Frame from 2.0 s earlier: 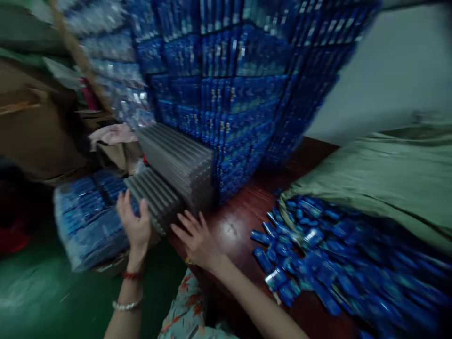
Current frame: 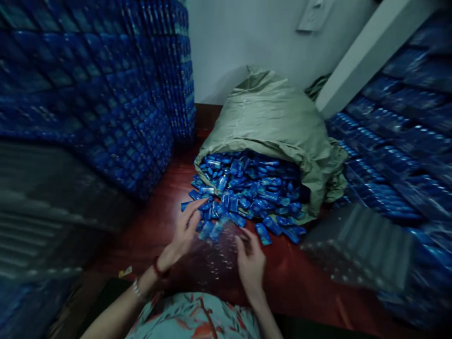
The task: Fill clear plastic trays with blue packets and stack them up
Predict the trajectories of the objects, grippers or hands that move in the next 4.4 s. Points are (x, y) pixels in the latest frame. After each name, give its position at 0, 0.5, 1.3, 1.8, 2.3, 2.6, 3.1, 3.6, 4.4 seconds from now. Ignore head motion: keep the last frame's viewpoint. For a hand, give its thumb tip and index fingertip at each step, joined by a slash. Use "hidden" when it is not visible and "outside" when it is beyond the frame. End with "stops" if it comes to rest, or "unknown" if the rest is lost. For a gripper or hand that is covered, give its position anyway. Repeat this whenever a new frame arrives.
clear plastic tray: (215, 259) (172, 244) (159, 252) (159, 252) (159, 252) (159, 252) (166, 240) (167, 244) (168, 236)
blue packet: hidden hidden (187, 210) (168, 231) (149, 243) (145, 246) (164, 235) (170, 229) (176, 224)
blue packet: hidden hidden (200, 224) (190, 239) (179, 222) (185, 258) (193, 243) (183, 230) (199, 223)
left hand: (201, 215)/(209, 203) (167, 259)/(159, 242) (194, 216)/(190, 210) (165, 229)/(166, 228) (148, 243)/(146, 238) (145, 249)/(145, 244) (163, 239)/(166, 230) (159, 237)/(169, 232) (175, 229)/(180, 218)
right hand: (238, 240)/(239, 230) (191, 208)/(184, 203) (207, 220)/(208, 217) (195, 238)/(193, 233) (184, 219)/(184, 217) (190, 256)/(188, 253) (197, 248)/(196, 238) (185, 232)/(188, 229) (202, 224)/(203, 219)

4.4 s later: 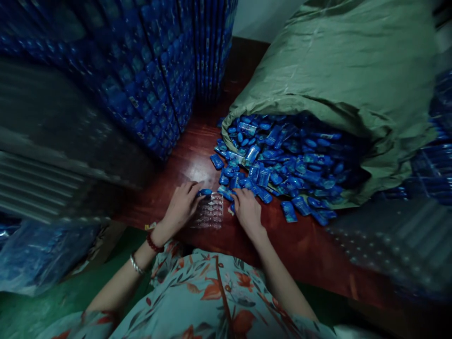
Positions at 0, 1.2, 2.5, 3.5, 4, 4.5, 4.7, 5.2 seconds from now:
blue packet: (205, 192) (195, 188) stops
blue packet: (226, 193) (207, 187) stops
blue packet: hidden (219, 199) (208, 192) stops
blue packet: hidden hidden (228, 175) (197, 205) hidden hidden hidden (192, 204)
blue packet: hidden hidden (251, 206) (210, 199) stops
blue packet: hidden hidden hidden hidden hidden (225, 172) (221, 177) (179, 216)
blue packet: hidden hidden hidden hidden hidden (248, 176) (238, 197) (208, 207)
left hand: (202, 197)/(207, 186) (181, 208)/(187, 200) (237, 189)/(237, 183) (192, 214)/(201, 209) (202, 197)/(204, 189) (222, 174)/(224, 168) (212, 179)/(218, 174) (178, 219)/(181, 213)
right hand: (229, 195)/(229, 190) (220, 207)/(213, 200) (246, 212)/(248, 200) (212, 210)/(207, 209) (232, 191)/(220, 179) (248, 181)/(247, 172) (236, 205)/(237, 196) (212, 215)/(203, 215)

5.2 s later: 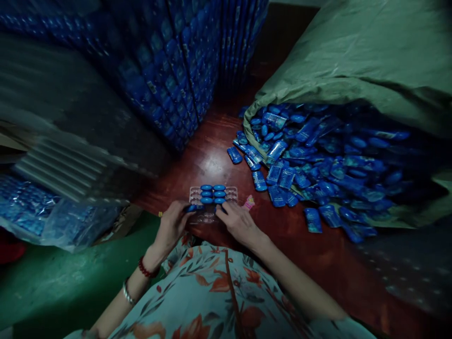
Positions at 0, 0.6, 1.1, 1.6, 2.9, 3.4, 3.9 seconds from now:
blue packet: (191, 208) (202, 204) (208, 196) stops
blue packet: hidden (234, 155) (236, 159) (200, 165) (207, 202) stops
blue packet: hidden (259, 179) (247, 186) (220, 213) (220, 204) stops
blue packet: hidden hidden hidden (271, 196) (264, 196) (261, 195) (262, 209)
left hand: (189, 211)/(193, 206) (199, 213)/(209, 207) (233, 161)/(238, 157) (199, 170)/(203, 163) (203, 207)/(213, 204) (229, 173)/(236, 169) (237, 161)/(246, 159)
right hand: (224, 212)/(215, 210) (255, 191)/(252, 183) (253, 194)/(251, 190) (229, 216)/(220, 209) (262, 204)/(268, 195) (261, 200)/(261, 201) (265, 213)/(268, 204)

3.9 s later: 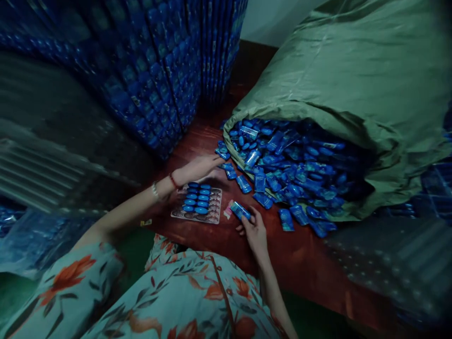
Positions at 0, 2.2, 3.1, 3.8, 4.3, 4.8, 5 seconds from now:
blue packet: (227, 167) (190, 215) stops
blue packet: (241, 212) (203, 216) stops
blue packet: hidden (204, 159) (164, 176) (170, 178) (174, 175) (180, 176) (180, 180)
blue packet: hidden (224, 187) (212, 181) (207, 178) (221, 192) (240, 209) (240, 209)
left hand: (216, 168)/(225, 166) (208, 164)/(213, 158) (169, 182)/(172, 179) (173, 188)/(180, 184) (172, 188)/(182, 183) (173, 187)/(188, 179) (176, 191)/(188, 184)
right hand: (243, 215)/(246, 207) (229, 191)/(229, 184) (225, 187)/(223, 187) (219, 186)/(213, 183) (217, 186)/(212, 184) (219, 146)/(219, 141) (219, 154)/(215, 147)

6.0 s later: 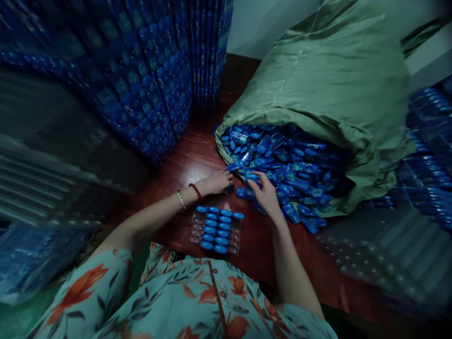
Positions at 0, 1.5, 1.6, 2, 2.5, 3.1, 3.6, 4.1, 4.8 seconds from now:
blue packet: (229, 187) (193, 216) (192, 215) (190, 214) stops
blue packet: (253, 178) (228, 220) stops
blue packet: hidden (245, 193) (245, 193) (246, 193) (228, 190) (185, 222) (189, 219) stops
blue packet: hidden (262, 205) (262, 205) (261, 206) (247, 232) (227, 225) stops
blue packet: hidden (221, 171) (221, 171) (221, 171) (221, 171) (221, 171) (221, 171) (223, 170) (158, 212)
blue packet: hidden hidden hidden hidden (280, 219) (280, 219) (280, 219) (244, 216) (226, 238)
left hand: (229, 191)/(232, 185) (186, 224)/(198, 216) (185, 223)/(197, 215) (236, 195)/(236, 192) (226, 190)/(232, 187) (177, 229)/(187, 220) (183, 229)/(192, 227) (222, 173)/(224, 166) (156, 213)/(153, 210)
right hand: (248, 179)/(249, 174) (233, 226)/(226, 228) (231, 226)/(225, 227) (262, 210)/(264, 205) (252, 237)/(249, 226) (239, 233)/(227, 228) (241, 230)/(236, 219) (243, 222)/(246, 210) (232, 244)/(223, 239)

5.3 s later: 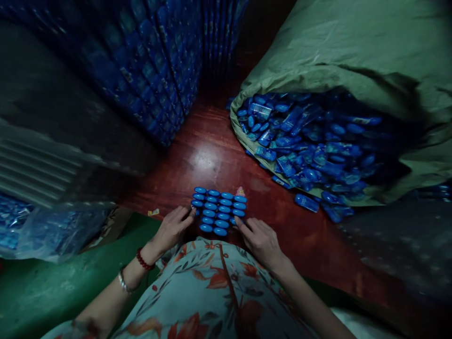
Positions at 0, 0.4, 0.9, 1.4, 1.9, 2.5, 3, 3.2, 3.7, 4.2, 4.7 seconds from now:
blue packet: hidden hidden hidden (240, 185) (207, 169) (190, 215) (189, 210) (189, 206) (195, 199) stops
blue packet: (307, 202) (307, 202) (260, 186) (261, 178) (258, 183) (234, 227) (234, 220) (239, 214) stops
blue packet: hidden hidden hidden hidden hidden hidden hidden hidden hidden (261, 200) (236, 202)
blue packet: hidden hidden hidden hidden hidden hidden hidden hidden (271, 188) (277, 205) (288, 199)
left hand: (187, 219)/(198, 212) (189, 218)/(203, 212) (178, 205)/(185, 194) (235, 179)/(235, 173) (206, 170)/(207, 169) (179, 222)/(190, 213) (180, 220)/(193, 212) (183, 217)/(197, 208) (193, 209)/(200, 200) (253, 220)/(261, 212) (262, 214)/(265, 210)
right hand: (241, 227)/(233, 218) (311, 211)/(316, 202) (251, 191)/(259, 180) (266, 179)/(263, 176) (259, 188)/(259, 183) (245, 234)/(234, 225) (229, 228)/(223, 217) (278, 210)/(279, 196) (269, 189)/(269, 180) (297, 215)/(284, 199) (290, 202)/(285, 193)

